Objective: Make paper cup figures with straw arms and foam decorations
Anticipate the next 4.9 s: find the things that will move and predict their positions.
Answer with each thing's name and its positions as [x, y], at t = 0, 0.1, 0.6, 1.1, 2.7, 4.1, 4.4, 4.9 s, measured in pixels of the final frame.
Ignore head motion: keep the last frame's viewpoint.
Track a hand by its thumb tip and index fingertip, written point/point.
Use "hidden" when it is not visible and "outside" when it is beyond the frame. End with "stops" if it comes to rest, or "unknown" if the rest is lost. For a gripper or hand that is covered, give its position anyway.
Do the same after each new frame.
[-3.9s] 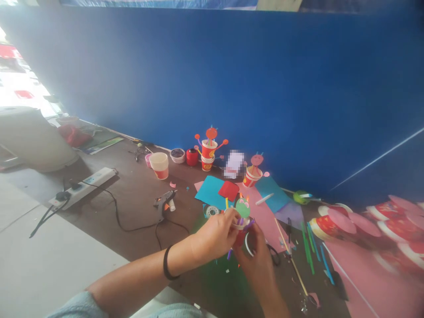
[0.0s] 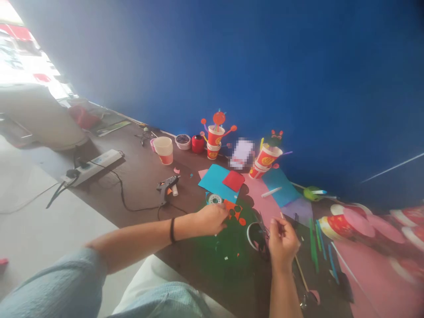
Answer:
white double-sided tape roll: [257, 235] [257, 235] [257, 235] [257, 235] [257, 235] [263, 234] [265, 240] [263, 246]
black-handled scissors: [264, 237] [264, 237] [264, 237] [264, 237] [264, 237] [294, 249] [294, 248] [289, 263]
right hand: [272, 220]/[272, 219] [267, 221]/[267, 219] [246, 245]/[245, 240] [222, 261]/[215, 250] [235, 247]/[235, 246] [290, 259]/[285, 253] [284, 254]/[279, 252] [271, 267]/[275, 261]

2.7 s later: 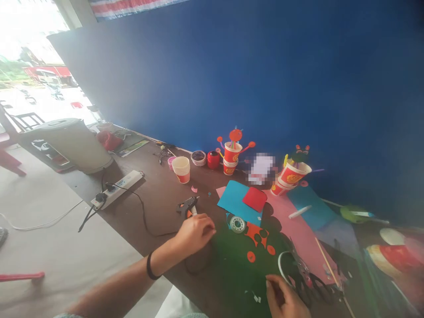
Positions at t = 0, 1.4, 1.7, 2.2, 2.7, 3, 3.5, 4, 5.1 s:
white double-sided tape roll: [291, 269] [300, 267] [307, 278] [307, 288] [317, 312] [311, 307] [302, 302] [294, 280] [290, 271]
black-handled scissors: [307, 280] [347, 297] [352, 302] outside outside outside outside outside [314, 309]
left hand: [212, 230]/[212, 231] [291, 278]/[292, 283] [296, 290]/[301, 295] [295, 269]/[295, 258] [317, 304]/[303, 296] [306, 299]/[299, 293] [294, 281]/[301, 287] [298, 283]/[292, 274] [292, 283]/[282, 267]
right hand: [267, 281]/[266, 279] [344, 307]/[332, 295] [337, 303]/[328, 297] outside/[325, 311] outside/[337, 317] outside/[330, 312] [326, 317]/[327, 305] [319, 315]/[322, 302] outside

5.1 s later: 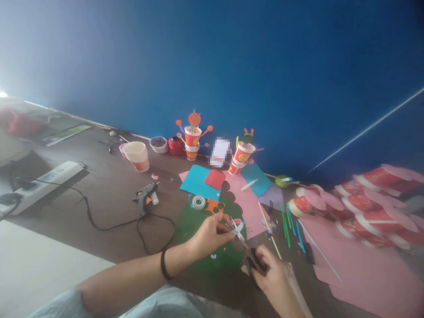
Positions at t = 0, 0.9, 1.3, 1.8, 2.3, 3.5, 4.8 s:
white double-sided tape roll: [235, 230] [245, 227] [239, 222] stops
black-handled scissors: [248, 250] [261, 255] [246, 258] [244, 261] [244, 255] [248, 265] [269, 265]
left hand: [236, 237]/[230, 228] [247, 229]/[254, 222] [234, 210]/[236, 216] [229, 244]/[230, 247] [227, 219]/[226, 223] [217, 220]/[218, 222] [226, 215]/[228, 218]
right hand: [244, 266]/[256, 267] [255, 264]/[261, 261] [249, 270]/[253, 262] [250, 276]/[249, 264] [250, 266]/[251, 258] [252, 272]/[253, 269] [265, 277]/[270, 276]

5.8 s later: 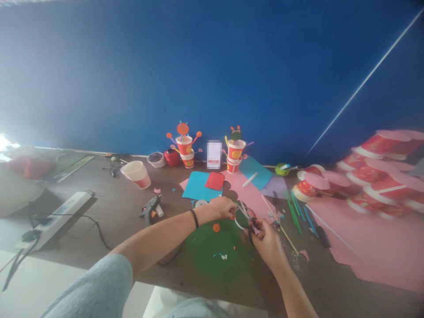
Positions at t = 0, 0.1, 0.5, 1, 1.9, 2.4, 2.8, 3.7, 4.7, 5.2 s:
white double-sided tape roll: [244, 218] [244, 218] [244, 218] [251, 218] [247, 219] [246, 219] [252, 218] [258, 221] stops
black-handled scissors: [250, 223] [250, 224] [271, 221] [273, 228] [267, 240] [269, 243] [275, 246] [293, 247] [284, 239] [284, 239]
left hand: [231, 216]/[232, 214] [232, 217]/[231, 215] [233, 217]/[232, 218] [245, 228]/[245, 230] [249, 229]/[249, 225] [247, 228]/[245, 230] [253, 228]/[253, 228] [241, 239]/[245, 242] [212, 244]/[215, 247] [207, 238]/[209, 237]
right hand: [249, 230]/[253, 222] [250, 231]/[253, 224] [264, 227]/[266, 225] [267, 236]/[269, 233] [271, 252]/[274, 242] [272, 253]/[278, 251] [276, 253]/[282, 253] [292, 250]/[299, 255] [297, 228]/[296, 228] [287, 216]/[284, 218]

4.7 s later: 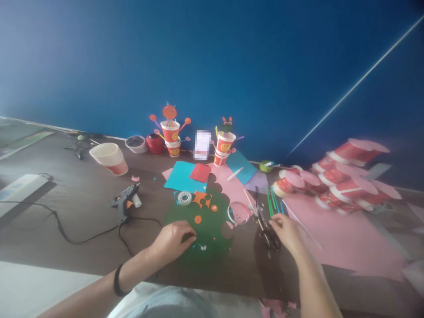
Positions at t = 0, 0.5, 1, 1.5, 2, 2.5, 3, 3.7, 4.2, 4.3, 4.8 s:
small orange foam circle: [197, 219] [197, 219] [197, 222] [196, 226] [195, 229] hidden hidden [194, 225] [195, 225] stops
left hand: [192, 237]/[195, 239] [187, 231]/[189, 230] [198, 227]/[198, 220] [198, 224]/[200, 223] [193, 227]/[196, 231] [194, 233]/[192, 233] [194, 229]/[194, 231] [194, 222]/[194, 227] [197, 225]/[196, 228] [195, 225]/[196, 227] [196, 224]/[196, 224]
right hand: [272, 221]/[272, 221] [265, 210]/[262, 212] [265, 211]/[263, 211] [265, 212]/[266, 215] [264, 215]/[265, 215] [229, 230]/[229, 233] [217, 234]/[218, 237] [199, 225]/[198, 228] [199, 225]/[200, 228] [200, 224]/[201, 221] [197, 223]/[201, 229]

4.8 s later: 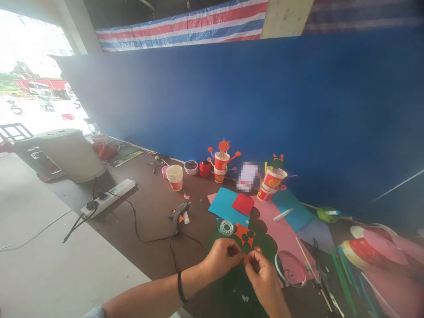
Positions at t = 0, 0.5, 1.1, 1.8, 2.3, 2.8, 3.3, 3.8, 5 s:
left hand: [242, 258]/[242, 258] [249, 256]/[244, 256] [248, 257]/[245, 261] [244, 258]/[243, 253] [244, 260]/[248, 261] [241, 262]/[247, 264] [242, 262]/[248, 264] [242, 260]/[248, 265] [242, 267]/[248, 267]
right hand: [244, 258]/[247, 267] [248, 255]/[247, 260] [247, 258]/[249, 263] [253, 257]/[252, 265] [250, 259]/[249, 264] [248, 263]/[247, 267] [249, 264]/[247, 269] [249, 264]/[246, 268] [248, 271]/[248, 275]

